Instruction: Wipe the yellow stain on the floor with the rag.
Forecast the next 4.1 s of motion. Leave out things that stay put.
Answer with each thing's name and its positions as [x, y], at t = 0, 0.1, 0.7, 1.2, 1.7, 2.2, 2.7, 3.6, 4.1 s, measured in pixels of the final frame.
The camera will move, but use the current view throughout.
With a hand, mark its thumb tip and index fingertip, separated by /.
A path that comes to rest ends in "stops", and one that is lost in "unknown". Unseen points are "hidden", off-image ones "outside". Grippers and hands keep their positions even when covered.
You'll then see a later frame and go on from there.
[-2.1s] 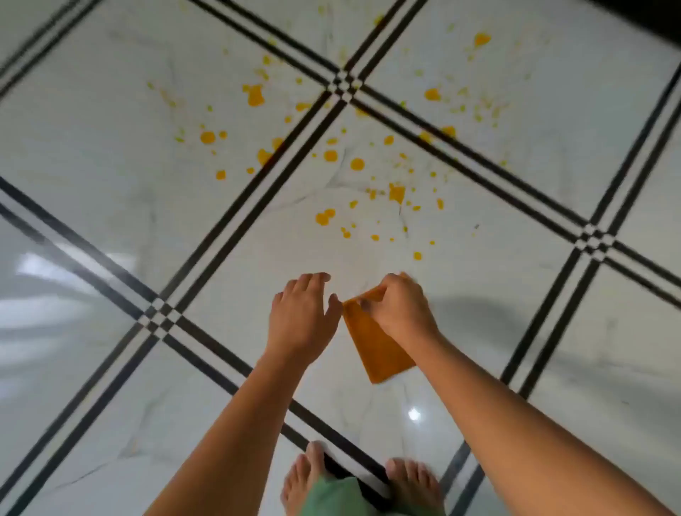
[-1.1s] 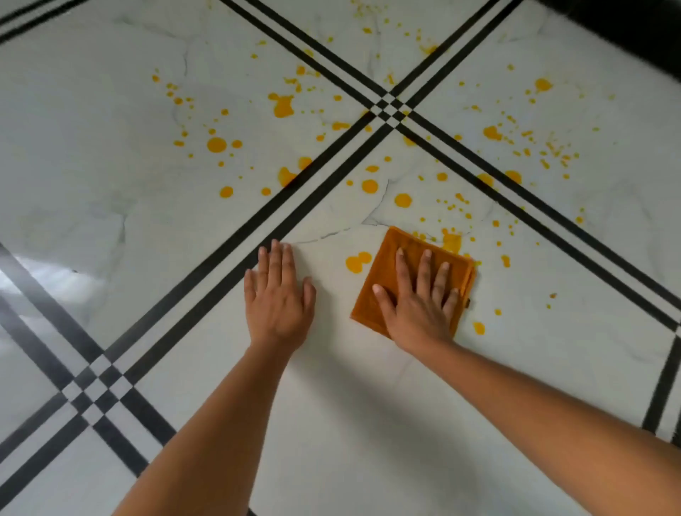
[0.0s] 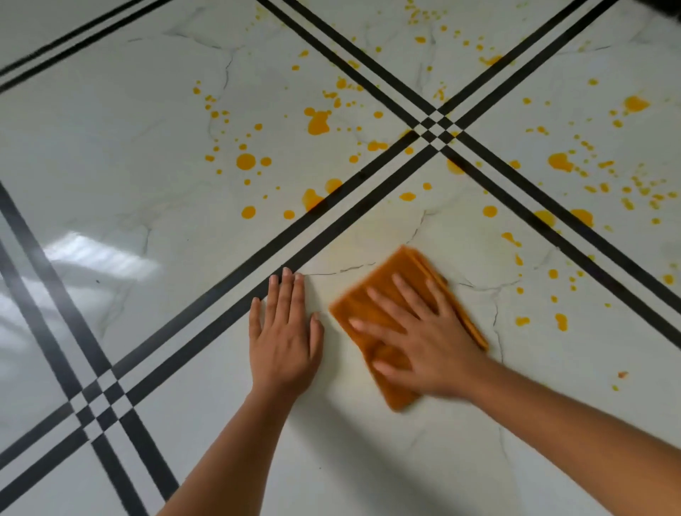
orange rag: [408, 327] [449, 308] [337, 298] [424, 338] [471, 261] [530, 354] [649, 354] [583, 255] [607, 255]
left hand: [315, 313]/[293, 272] [306, 317]/[283, 277] [284, 347]/[250, 311] [310, 364]/[279, 323] [382, 335]/[353, 290] [435, 338]/[411, 290] [499, 328]/[470, 278] [506, 290]/[476, 251] [643, 213]/[595, 185]
right hand: [375, 359]/[354, 312] [413, 342]/[391, 294] [304, 334]/[289, 286] [393, 381]/[365, 331] [430, 279]/[427, 234] [489, 375]/[480, 320] [595, 380]/[581, 325] [540, 260]/[540, 219] [672, 233]/[655, 212]

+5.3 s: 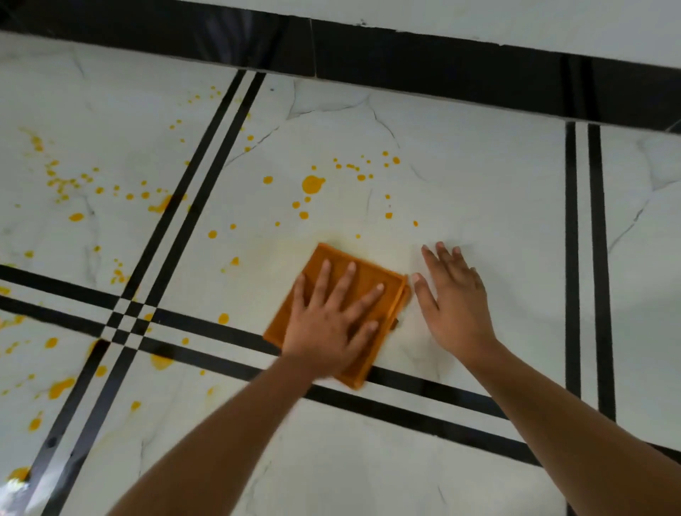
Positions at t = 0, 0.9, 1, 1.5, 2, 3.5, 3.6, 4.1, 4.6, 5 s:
orange rag: [337, 314] [311, 352] [285, 358] [267, 416] [207, 391] [207, 276] [252, 272] [267, 232] [289, 229] [327, 185]
left hand: [374, 318]/[378, 275] [349, 355]/[343, 308] [322, 368]/[322, 320] [311, 409]/[291, 357] [251, 381]/[232, 336] [248, 259]/[219, 227] [288, 257]/[264, 221] [301, 222]/[280, 189] [228, 237]/[209, 218] [275, 224]/[249, 200]
right hand: [417, 273]/[426, 245] [394, 319]/[398, 287] [370, 337]/[371, 300] [356, 353]/[356, 313] [357, 352]/[357, 313] [334, 278]/[327, 247] [335, 278]/[327, 248] [340, 278]/[332, 244] [259, 258]/[241, 218] [299, 199]/[286, 178]

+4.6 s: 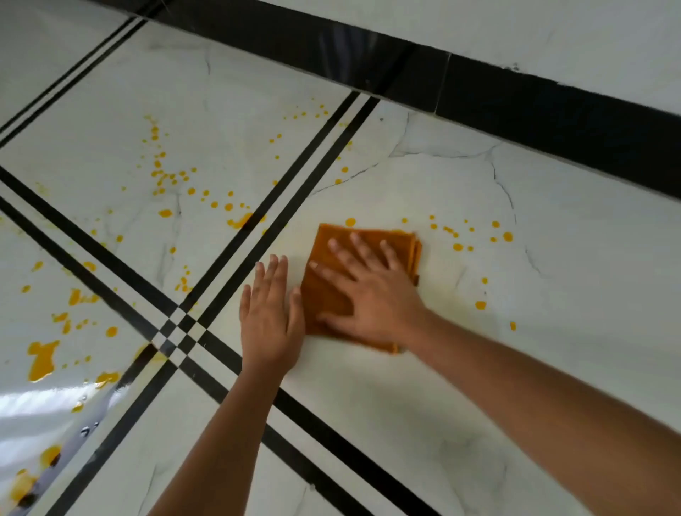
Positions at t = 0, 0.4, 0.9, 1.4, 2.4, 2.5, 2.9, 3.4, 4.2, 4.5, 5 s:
orange rag: [360, 286] [416, 247] [472, 274] [475, 279] [441, 425] [430, 352] [379, 338] [245, 370] outside outside outside
left hand: [293, 287]/[280, 253] [346, 285]/[326, 244] [386, 299]/[364, 254] [395, 303]/[372, 256] [334, 437]/[295, 383] [326, 438]/[289, 384] [272, 427]/[227, 387] [178, 458]/[128, 436] outside outside outside
right hand: [318, 312]/[312, 259] [380, 257]/[372, 225] [436, 264]/[430, 255] [514, 233]/[524, 202] [386, 467]/[365, 400] [371, 368]/[364, 313] [327, 351]/[323, 300] [195, 401]/[186, 351] outside outside outside

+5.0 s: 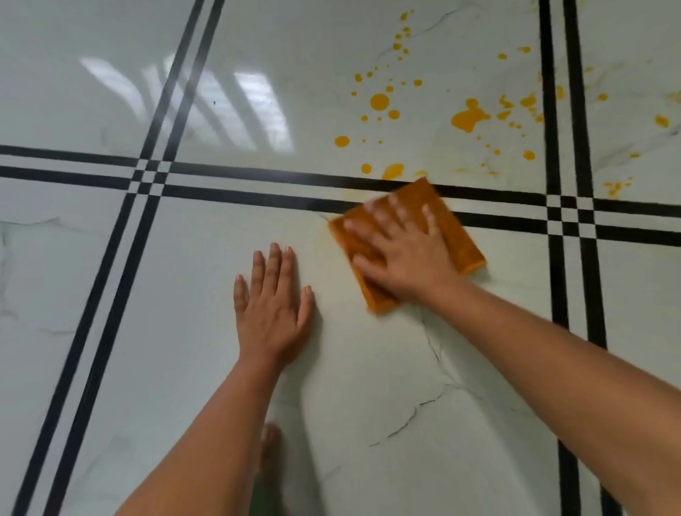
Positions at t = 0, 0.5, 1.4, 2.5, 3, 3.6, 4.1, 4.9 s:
orange rag: [406, 244] [324, 224] [492, 266] [568, 310] outside outside outside outside
left hand: [308, 288]/[284, 244] [284, 289]/[253, 249] [369, 316]/[344, 267] [656, 319]/[609, 258] outside outside outside outside
right hand: [354, 253]/[347, 211] [273, 236]/[267, 199] [437, 261]/[441, 220] outside outside outside outside outside

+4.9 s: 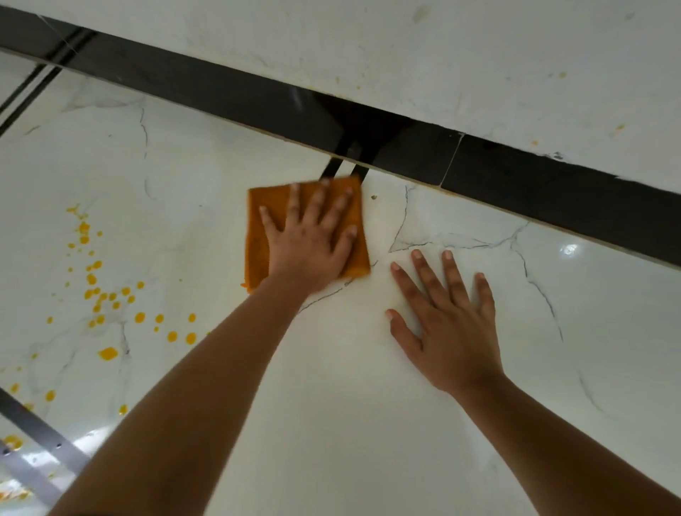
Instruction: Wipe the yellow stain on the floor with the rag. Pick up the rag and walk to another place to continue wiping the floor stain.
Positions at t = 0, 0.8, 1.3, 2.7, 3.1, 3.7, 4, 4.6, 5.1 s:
orange rag: [305, 233] [287, 254] [267, 290] hidden hidden hidden hidden hidden hidden
left hand: [355, 226]/[341, 183] [335, 245]/[324, 202] [317, 269]/[295, 229] unknown

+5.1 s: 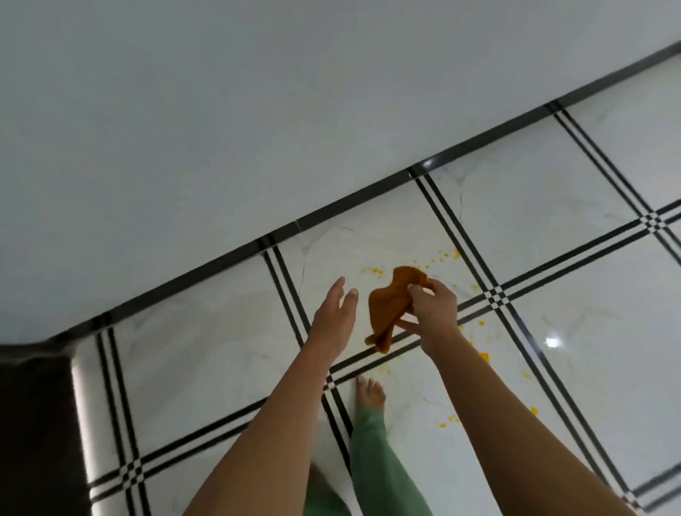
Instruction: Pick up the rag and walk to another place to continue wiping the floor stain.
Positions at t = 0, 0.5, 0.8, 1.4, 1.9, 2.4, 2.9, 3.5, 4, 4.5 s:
orange rag: [392, 305] [375, 275] [381, 255] [410, 293] [459, 265] [441, 255] [465, 289] [441, 292] [409, 307] [399, 310]
left hand: [353, 286]/[346, 273] [350, 272]/[347, 260] [348, 248]/[345, 234] [379, 253]/[380, 239] [401, 252]/[403, 237] [401, 253]/[402, 238] [424, 262]/[429, 246] [401, 272]/[404, 258] [376, 286]/[383, 272] [368, 295]/[376, 282]
right hand: [413, 288]/[412, 280] [375, 262]/[389, 257] [360, 249]/[372, 235] [389, 299]/[392, 280] [443, 253]/[455, 241] [422, 246]/[434, 233] [447, 282]/[458, 267] [422, 284]/[432, 270] [390, 306]/[401, 286] [385, 294]/[397, 286]

